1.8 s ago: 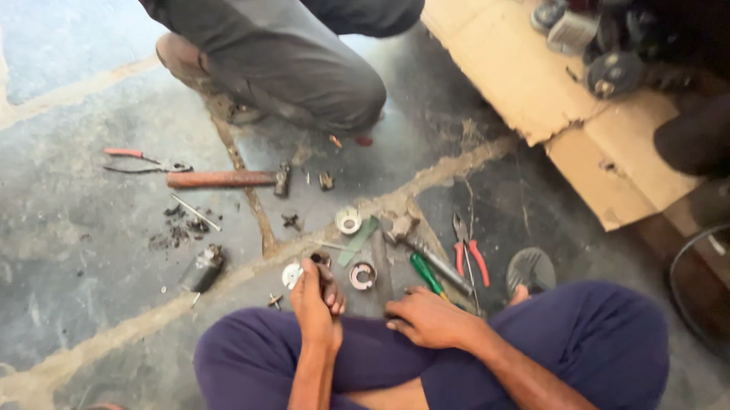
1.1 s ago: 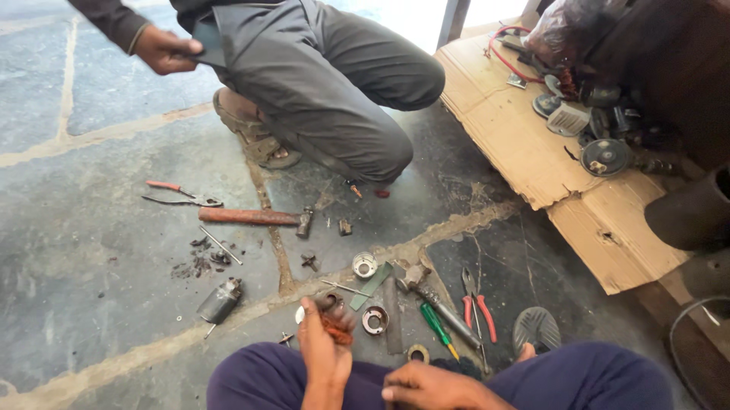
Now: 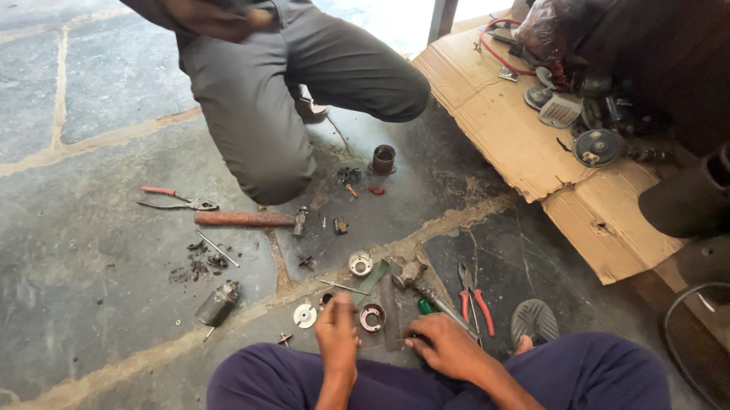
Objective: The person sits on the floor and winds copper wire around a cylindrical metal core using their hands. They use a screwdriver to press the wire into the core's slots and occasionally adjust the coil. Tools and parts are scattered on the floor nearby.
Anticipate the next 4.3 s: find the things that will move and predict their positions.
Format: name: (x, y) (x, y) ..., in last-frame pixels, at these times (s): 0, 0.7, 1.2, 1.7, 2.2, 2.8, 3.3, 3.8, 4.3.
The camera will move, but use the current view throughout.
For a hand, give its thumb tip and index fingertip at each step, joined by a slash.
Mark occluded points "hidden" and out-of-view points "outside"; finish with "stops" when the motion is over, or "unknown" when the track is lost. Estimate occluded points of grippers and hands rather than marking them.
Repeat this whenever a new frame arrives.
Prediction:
copper-wound cylindrical bobbin: (401, 349) (381, 343) (394, 355) (394, 328) (395, 360) (415, 344) (438, 303) (413, 336) (387, 354)
bundle of copper wire: hidden hidden (362, 332) (349, 311) (331, 317) (370, 324) (405, 330) (386, 332) (367, 325)
left hand: (346, 299)/(355, 303) (363, 309)/(374, 323) (326, 302)/(344, 298) (327, 294)/(334, 289) (319, 292)/(324, 292) (366, 294)/(368, 294) (427, 335)/(412, 334) (383, 303)/(383, 310) (392, 312)/(373, 327)
right hand: (408, 347)/(408, 340) (392, 365)/(387, 336) (382, 374)/(384, 338) (391, 348)/(395, 316) (405, 382)/(395, 353) (423, 368)/(410, 340) (454, 295)/(440, 289) (424, 361)/(414, 336) (388, 355)/(378, 339)

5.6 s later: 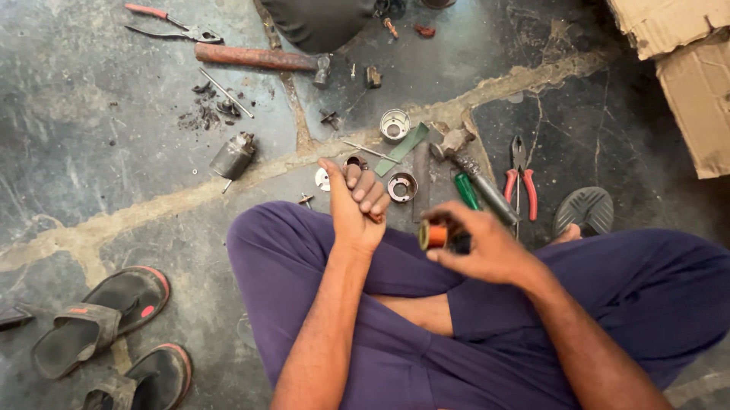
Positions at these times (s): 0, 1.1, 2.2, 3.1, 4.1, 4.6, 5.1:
copper-wound cylindrical bobbin: (435, 236) (466, 200) (466, 182) (442, 262) (448, 257) hidden hidden
bundle of copper wire: hidden hidden (379, 190) hidden (332, 165) (442, 193) (445, 209)
left hand: (322, 159)/(351, 184) (429, 188)/(411, 198) (358, 163)/(383, 163) (345, 168)/(343, 175) (313, 155)/(334, 144) (430, 203)/(429, 165) (418, 198)/(423, 192)
right hand: (436, 253)/(430, 214) (461, 224)/(468, 189) (450, 202)/(468, 174) (453, 265)/(440, 251) (455, 277)/(441, 248) (434, 235)/(445, 190) (429, 226)/(435, 199)

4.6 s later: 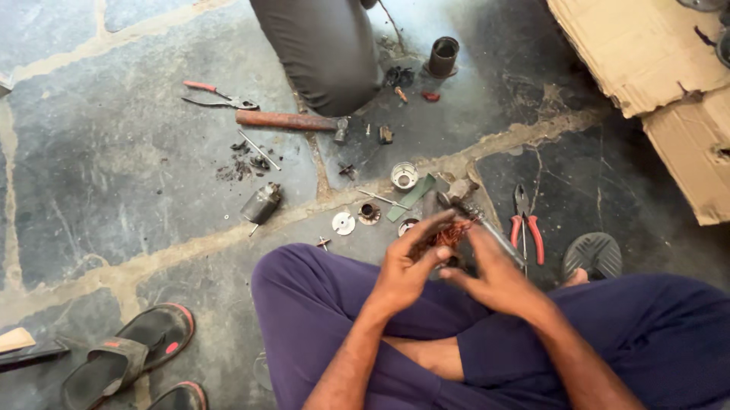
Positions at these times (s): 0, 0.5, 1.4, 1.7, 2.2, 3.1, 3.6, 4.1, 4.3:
bundle of copper wire: (449, 236) (452, 250) (430, 249) (473, 289) (473, 298) (471, 266) (457, 284) (461, 309) (516, 215)
left hand: (438, 244)/(437, 212) (427, 239)/(432, 234) (409, 232)/(410, 230) (447, 255)/(453, 226) (452, 257)/(454, 224) (452, 255)/(456, 245) (450, 257)/(457, 248) (453, 256)/(458, 246) (474, 271)/(479, 259)
right hand: (445, 275)/(454, 234) (440, 266)/(444, 241) (424, 304)/(429, 297) (473, 259)/(472, 250) (465, 266)/(461, 255) (480, 269)/(483, 259) (480, 280)/(479, 266) (484, 292)/(479, 285) (529, 227)/(532, 221)

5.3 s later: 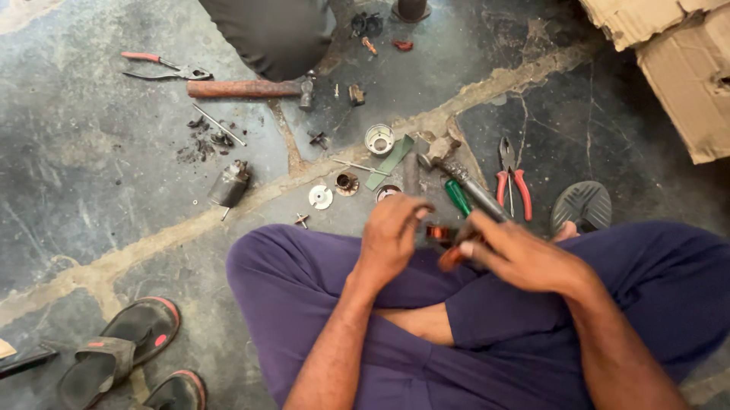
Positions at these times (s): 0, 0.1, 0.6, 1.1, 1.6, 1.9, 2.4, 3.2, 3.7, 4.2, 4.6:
bundle of copper wire: (453, 257) (460, 253) (474, 180) (452, 242) (447, 255) (440, 278) (442, 268) (436, 250) (588, 149) (502, 288) (448, 308)
left hand: (425, 219)/(431, 211) (429, 223)/(434, 215) (442, 236)/(447, 225) (438, 230)/(445, 221) (436, 230)/(438, 222) (435, 235)/(442, 225) (438, 234)/(440, 229) (426, 222)/(432, 214) (427, 234)/(424, 229) (391, 204)/(395, 199) (407, 218)/(412, 211)
right hand: (471, 248)/(472, 241) (491, 229)/(478, 222) (494, 192)/(500, 183) (470, 235)/(473, 224) (473, 234)/(468, 224) (463, 251)/(460, 242) (468, 259)/(462, 245) (463, 247)/(464, 232) (597, 174)/(599, 161) (493, 264)/(487, 250) (477, 289)/(470, 277)

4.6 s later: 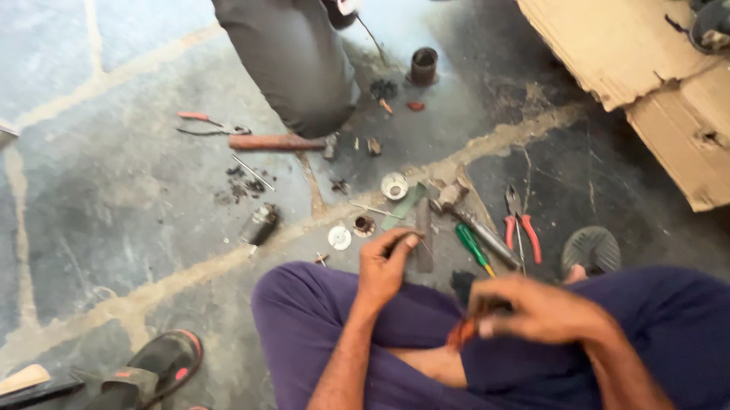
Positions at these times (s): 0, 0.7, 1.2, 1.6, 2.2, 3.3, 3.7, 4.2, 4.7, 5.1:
bundle of copper wire: (463, 333) (447, 284) (445, 267) (451, 252) (457, 243) (474, 234) (465, 231) (489, 269) (462, 259) (441, 251)
left hand: (422, 246)/(427, 239) (442, 256)/(442, 248) (436, 258)/(436, 251) (437, 260)/(438, 254) (428, 262)/(432, 253) (440, 261)/(441, 250) (436, 259)/(439, 250) (484, 227)/(479, 219) unknown
right hand: (491, 313)/(484, 302) (479, 252)/(474, 240) (471, 262)/(468, 250) (470, 251)/(468, 235) (465, 257)/(466, 243) (474, 255)/(474, 244) (471, 250)/(472, 239) (504, 282)/(489, 259) unknown

